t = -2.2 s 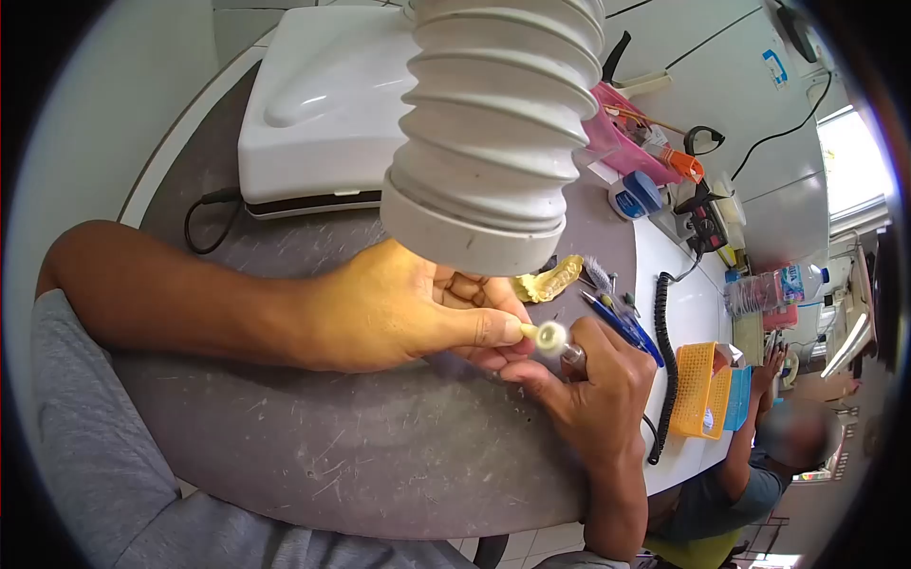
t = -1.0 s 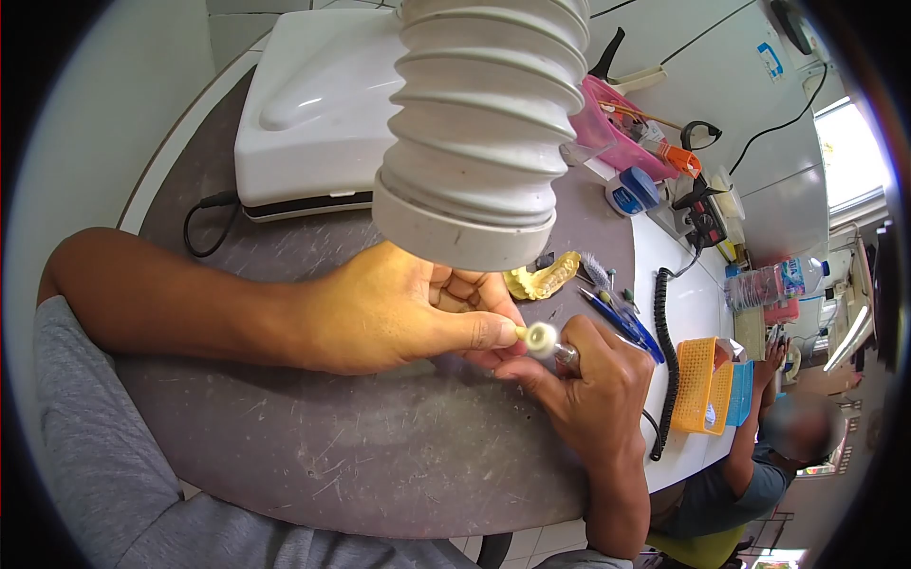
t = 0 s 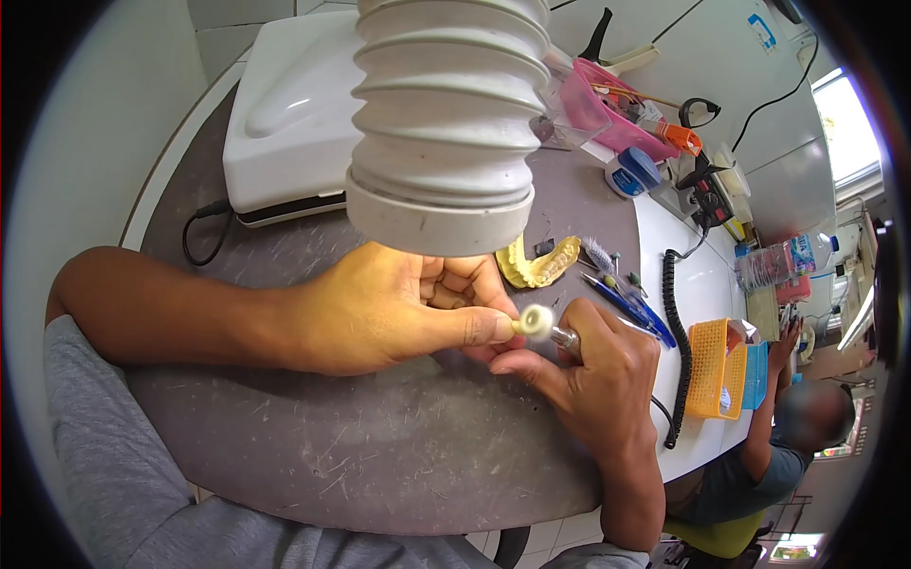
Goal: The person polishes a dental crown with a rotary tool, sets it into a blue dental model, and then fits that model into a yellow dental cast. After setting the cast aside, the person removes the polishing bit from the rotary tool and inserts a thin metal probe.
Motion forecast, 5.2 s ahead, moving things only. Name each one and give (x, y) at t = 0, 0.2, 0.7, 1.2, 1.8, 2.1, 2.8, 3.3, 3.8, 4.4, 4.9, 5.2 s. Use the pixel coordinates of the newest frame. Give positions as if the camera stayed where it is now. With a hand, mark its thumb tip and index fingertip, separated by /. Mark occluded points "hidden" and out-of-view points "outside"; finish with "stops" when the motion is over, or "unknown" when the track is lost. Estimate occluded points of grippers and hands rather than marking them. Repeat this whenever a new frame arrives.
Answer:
small ivory dental crown: (517, 326) (516, 327) (516, 327) (515, 326) (507, 333) (508, 330) (518, 335) (514, 347) (516, 331) (513, 333) (495, 332) (493, 331)
black rotary tool with polishing wheel: (571, 341) (571, 341) (573, 343) (570, 344) (560, 345) (563, 347) (599, 370) (564, 400) (585, 342) (570, 354) (562, 350) (561, 349)
left hand: (506, 332)/(511, 326) (509, 334)/(508, 329) (504, 325)/(502, 324) (503, 326)/(505, 325) (509, 339)/(500, 339) (507, 337)/(503, 337) (503, 342)/(502, 341) (501, 349)/(509, 340) (502, 330)/(509, 319) (502, 340)/(498, 321) (498, 330)/(488, 308) (495, 332)/(485, 305)
right hand: (489, 369)/(571, 354) (490, 370)/(573, 354) (492, 371)/(575, 359) (492, 369)/(576, 357) (486, 373)/(570, 358) (487, 371)/(569, 357) (521, 354)/(564, 321) (514, 360)/(533, 347) (503, 365)/(584, 352) (494, 369)/(576, 363) (506, 373)/(565, 349) (504, 371)/(573, 354)

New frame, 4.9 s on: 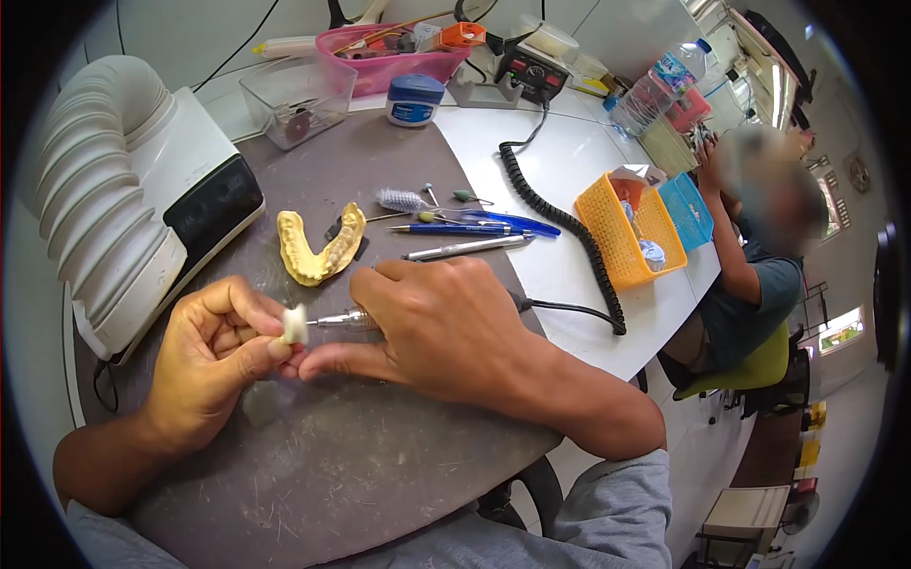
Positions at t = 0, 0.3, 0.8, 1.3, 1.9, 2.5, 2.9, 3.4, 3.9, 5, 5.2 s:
small ivory dental crown: (280, 346) (281, 345) (281, 347) (291, 342) (289, 340) (284, 339) (286, 326) (283, 326) (269, 313) (284, 320) (281, 324)
black rotary tool with polishing wheel: (376, 320) (371, 320) (365, 318) (376, 318) (376, 311) (380, 321) (380, 305) (389, 288) (391, 255) (378, 314) (378, 308)
left hand: (279, 343)/(265, 329) (281, 346)/(262, 328) (285, 347)/(268, 330) (281, 344)/(274, 334) (280, 347)/(274, 338) (279, 340)/(272, 330) (277, 335)/(271, 325) (275, 337)/(267, 327) (260, 323)/(279, 306) (277, 341)/(284, 305) (278, 348)/(278, 311)
right hand: (316, 375)/(392, 314) (314, 373)/(398, 315) (316, 372)/(398, 316) (316, 379)/(388, 319) (320, 371)/(387, 318) (327, 367)/(385, 316) (320, 365)/(391, 314) (329, 349)/(397, 293) (387, 270)/(392, 234) (324, 335)/(363, 305) (322, 363)/(377, 313)

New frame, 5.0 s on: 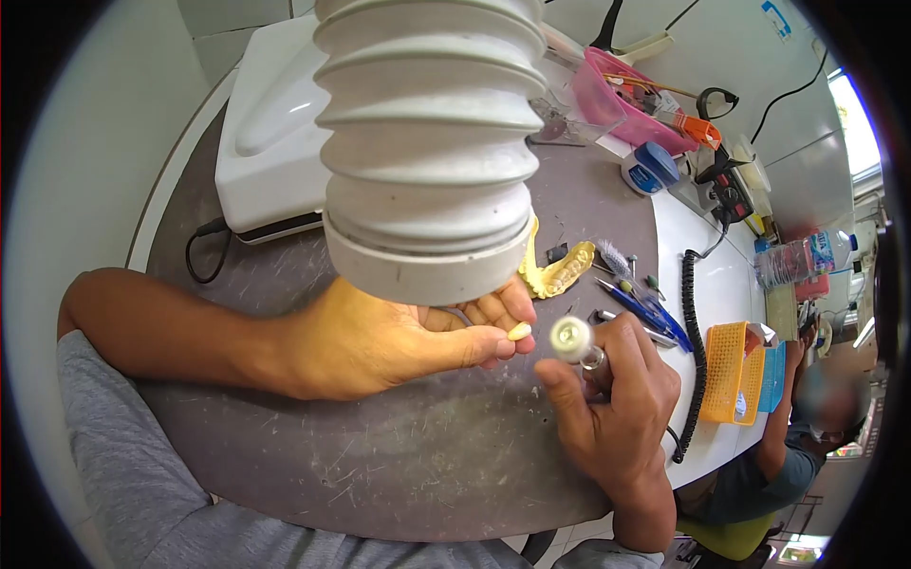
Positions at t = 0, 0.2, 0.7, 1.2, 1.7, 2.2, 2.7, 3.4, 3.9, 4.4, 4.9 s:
small ivory dental crown: (520, 331) (516, 334) (525, 346) (525, 329) (525, 334) (523, 335) (527, 333) (525, 338) (525, 349) (523, 340) (518, 340)
black rotary tool with polishing wheel: (596, 370) (591, 361) (599, 350) (591, 356) (581, 364) (579, 357) (584, 354) (586, 352) (580, 357) stops
left hand: (506, 348)/(521, 314) (504, 356)/(516, 318) (506, 357)/(517, 324) (513, 333)/(516, 315) (514, 342)/(518, 326) (512, 338)/(518, 324) (515, 341)/(521, 325) (515, 343)/(512, 324) (515, 352)/(509, 337) stops
right hand: (534, 358)/(583, 352) (509, 378)/(579, 361) (514, 358)/(584, 354) (503, 382)/(586, 364) (496, 384)/(581, 368) (499, 373)/(579, 359) (500, 373)/(579, 355) (504, 374)/(580, 359) (498, 383)/(576, 360) (502, 375)/(580, 370) (498, 381)/(575, 368)

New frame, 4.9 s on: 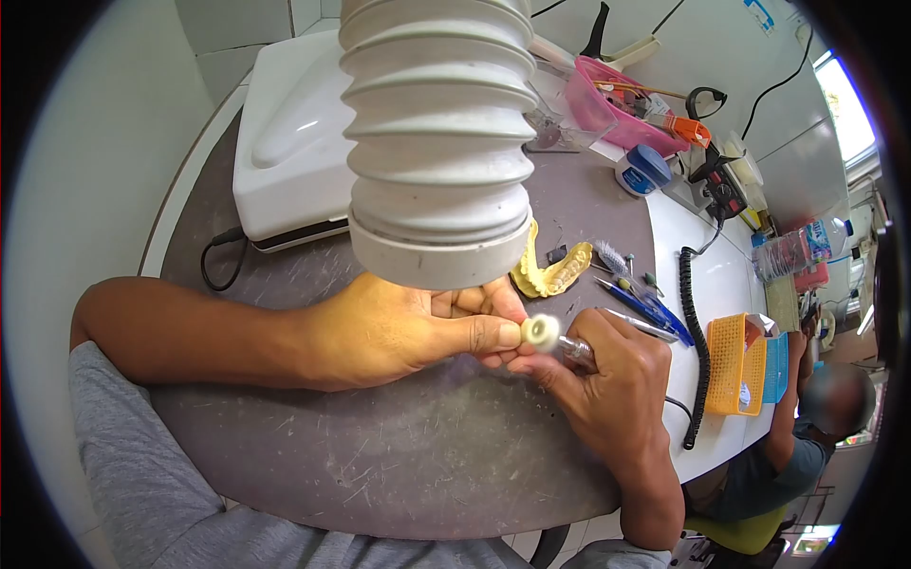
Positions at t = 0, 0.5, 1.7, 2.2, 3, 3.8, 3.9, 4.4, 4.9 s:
small ivory dental crown: (522, 331) (520, 337) hidden hidden hidden (484, 374) stops
black rotary tool with polishing wheel: (582, 353) (578, 355) (599, 308) (591, 310) (615, 339) stops
left hand: (518, 341)/(513, 330) (520, 339)/(515, 331) (510, 302)/(521, 307) (520, 334)/(514, 314) (517, 345)/(486, 325) (498, 385)/(472, 351) (497, 385)/(472, 351) (499, 383)/(468, 351) (505, 378)/(470, 349)
right hand: (505, 375)/(578, 360) (504, 375)/(574, 353) (594, 313)/(608, 273) (576, 322)/(603, 285) (801, 405)/(807, 401) unknown

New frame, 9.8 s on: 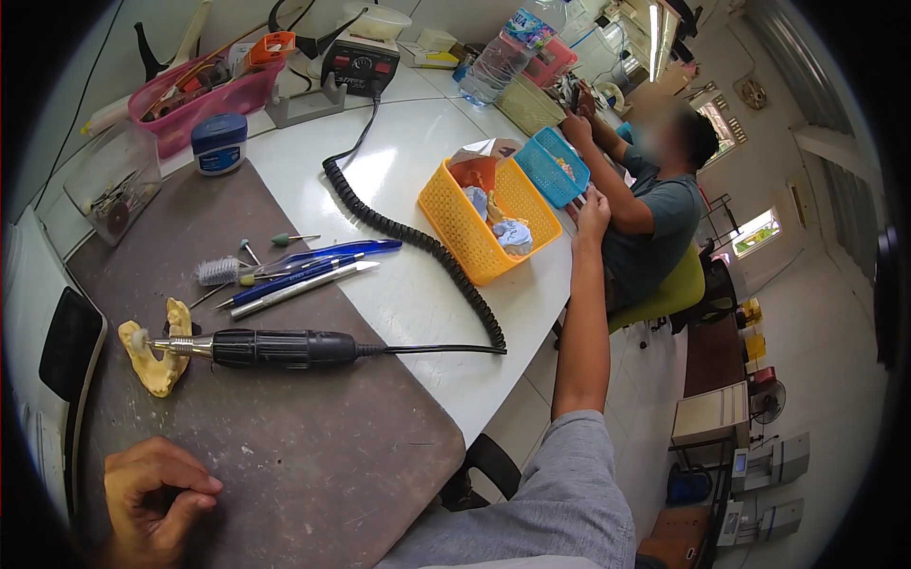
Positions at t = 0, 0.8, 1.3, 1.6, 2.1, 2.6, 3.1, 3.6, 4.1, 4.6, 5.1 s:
left hand: (213, 491)/(203, 489) (195, 476)/(187, 476) (216, 493)/(200, 489) (213, 490)/(201, 484) (214, 495)/(208, 491) (214, 495)/(206, 490) (214, 496)/(209, 492) (214, 497)/(206, 494) (210, 494)/(198, 493) (214, 502)/(198, 497) (224, 512)/(206, 506)
right hand: (591, 185)/(585, 187) (591, 187)/(586, 189) (590, 187)/(586, 189) (591, 188)/(586, 189) (590, 188)/(586, 190) (590, 189)/(587, 192) (589, 191)/(586, 191) (588, 191)/(586, 190) (599, 198)/(600, 199) (548, 296)/(555, 280) (551, 293)/(549, 290)

